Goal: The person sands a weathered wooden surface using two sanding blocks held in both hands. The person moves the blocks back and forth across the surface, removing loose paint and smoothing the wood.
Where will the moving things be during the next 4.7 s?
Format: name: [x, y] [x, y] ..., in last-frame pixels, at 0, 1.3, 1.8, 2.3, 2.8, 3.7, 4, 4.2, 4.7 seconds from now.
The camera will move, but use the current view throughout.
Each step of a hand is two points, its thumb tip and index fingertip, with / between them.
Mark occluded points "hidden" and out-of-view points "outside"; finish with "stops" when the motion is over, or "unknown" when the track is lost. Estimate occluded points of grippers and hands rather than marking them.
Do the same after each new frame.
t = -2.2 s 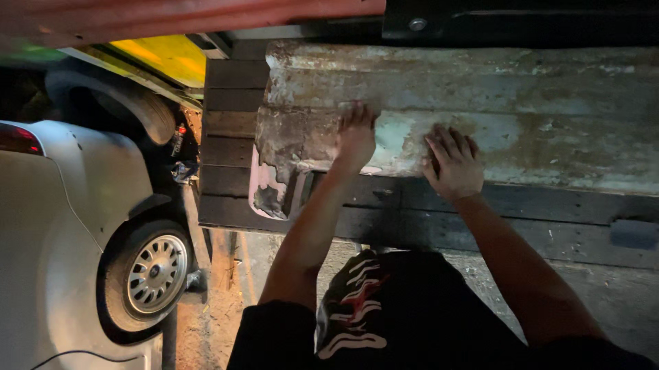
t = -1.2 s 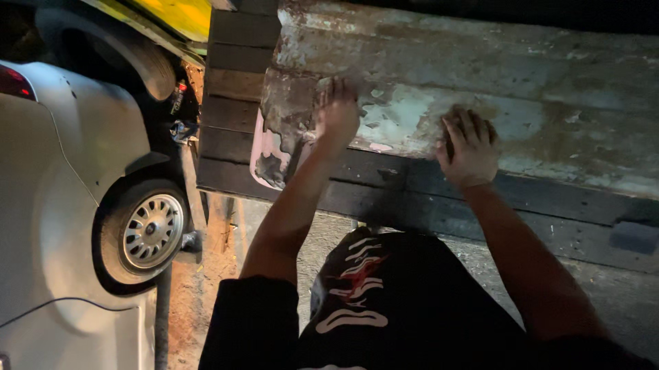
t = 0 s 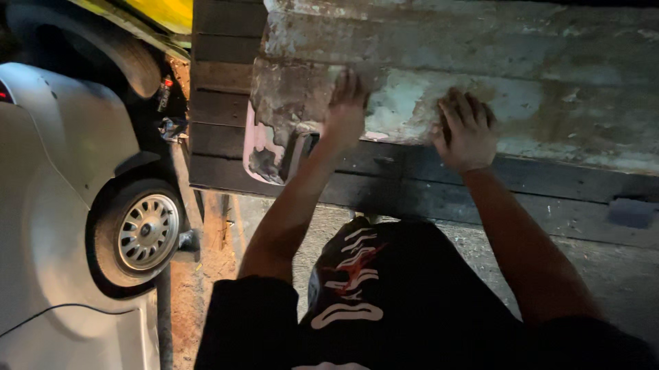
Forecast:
grey-green sandpaper sheet: [350, 82] [399, 122] [404, 112] [409, 82] [374, 109] [374, 112] [383, 107] [389, 100] [373, 110]
left hand: [361, 104]/[361, 80] [410, 143]/[415, 118] [411, 135]/[418, 108] [418, 100]/[420, 78] [381, 129]/[386, 108] [377, 136]/[384, 112] [387, 131]/[391, 107] [394, 116]/[406, 94] [362, 136]/[381, 130]
right hand: [437, 125]/[445, 102] [438, 122]/[445, 98] [441, 124]/[448, 97] [440, 128]/[446, 104] [436, 128]/[444, 105] [437, 130]/[444, 106] [438, 128]/[445, 105] [439, 126]/[446, 104] [418, 152]/[421, 121]

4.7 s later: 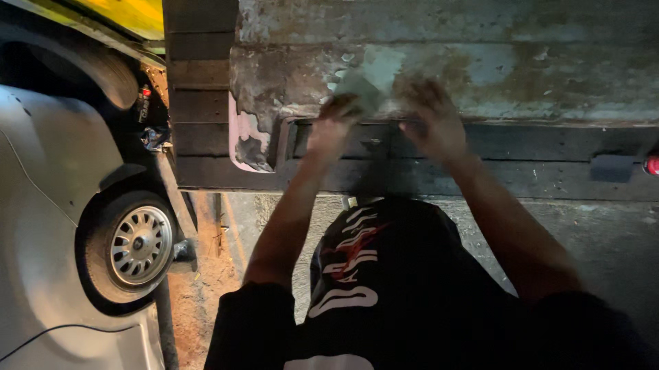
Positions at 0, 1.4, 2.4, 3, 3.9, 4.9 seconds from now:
grey-green sandpaper sheet: [356, 92] [350, 85] [290, 62] [333, 64] [360, 68] [389, 54]
left hand: [348, 120]/[366, 112] [359, 117]/[359, 86] [301, 85]/[300, 58] [332, 92]/[345, 66] [357, 90]/[371, 66] [397, 69]/[393, 55]
right hand: [404, 127]/[403, 96] [498, 141]/[508, 116] [428, 98]/[443, 82] [456, 88]/[457, 86] [450, 82]/[470, 57] [449, 85]/[467, 60]

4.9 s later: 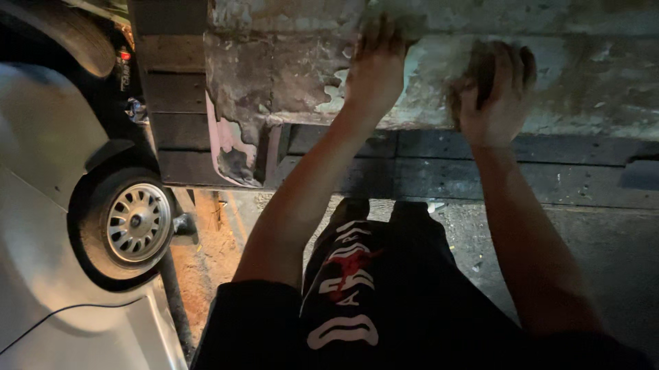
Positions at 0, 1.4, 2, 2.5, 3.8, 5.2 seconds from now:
grey-green sandpaper sheet: [391, 31] [352, 54] [365, 93] [350, 64] [357, 47] [366, 65]
left hand: [402, 52]/[397, 31] [363, 82]/[365, 49] [366, 119]/[377, 92] [356, 95]/[355, 65] [373, 60]/[370, 37] [376, 90]/[369, 58]
right hand: [468, 79]/[496, 43] [409, 100]/[417, 64] [435, 87]/[443, 56] [439, 88]/[443, 59] [441, 86]/[443, 54] [443, 87]/[449, 50]

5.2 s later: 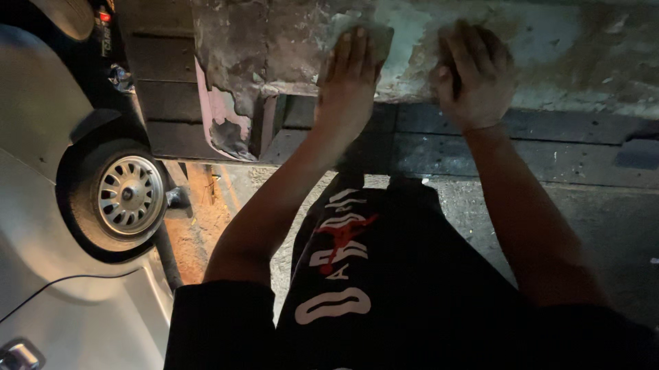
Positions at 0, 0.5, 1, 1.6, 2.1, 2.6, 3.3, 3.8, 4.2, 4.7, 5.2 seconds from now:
grey-green sandpaper sheet: [364, 44] [371, 42] [351, 29] [321, 47] [321, 50] [329, 53] [342, 56] [336, 37] [342, 29] [325, 50] [303, 31]
left hand: [374, 72]/[368, 37] [381, 61]/[375, 26] [366, 44]/[359, 21] [334, 73]/[326, 45] [337, 71]/[335, 51] unknown
right hand: [445, 69]/[452, 30] [446, 69]/[453, 31] [446, 68]/[450, 37] [446, 71]/[453, 35] [447, 73]/[457, 36] [449, 71]/[457, 36] [447, 68]/[456, 31] [451, 67]/[456, 34] [452, 68]/[457, 41] stops

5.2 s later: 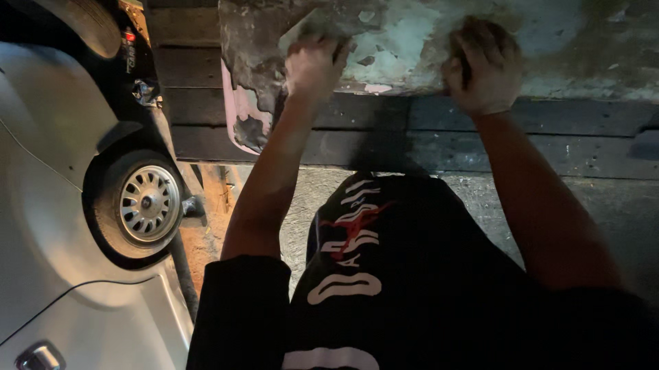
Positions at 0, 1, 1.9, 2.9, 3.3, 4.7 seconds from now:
grey-green sandpaper sheet: [314, 34] [322, 41] [326, 40] [321, 49] [313, 36] [357, 49]
left hand: [351, 51]/[336, 46] [303, 33]/[305, 28] [309, 21]/outside [322, 69]/[305, 19] [338, 72]/[328, 32] [369, 57]/[370, 54]

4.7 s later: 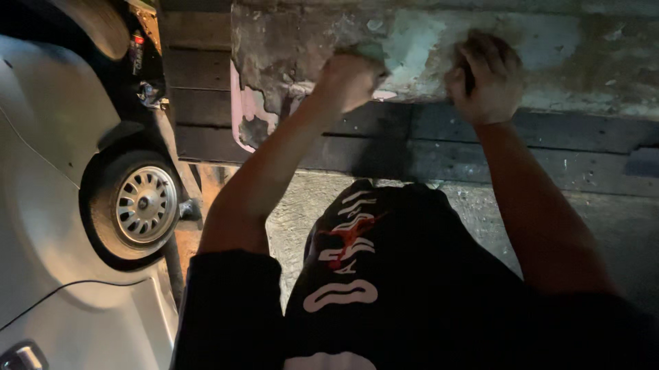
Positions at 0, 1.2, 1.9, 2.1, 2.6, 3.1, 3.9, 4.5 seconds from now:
grey-green sandpaper sheet: [364, 59] [353, 58] [352, 42] [361, 54] [365, 59] [364, 55] [355, 35] [363, 71]
left hand: [376, 67]/[377, 64] [368, 63]/[360, 61] [368, 50]/[366, 40] [371, 69]/[368, 68] [376, 68]/[377, 64] [381, 66]/[377, 60] [372, 49]/[367, 50] [382, 82]/[380, 77]
right hand: [459, 67]/[462, 46] [454, 62]/[457, 42] [448, 64]/[452, 39] [439, 60]/[445, 35] [438, 64]/[448, 35] [437, 56]/[449, 25] stops

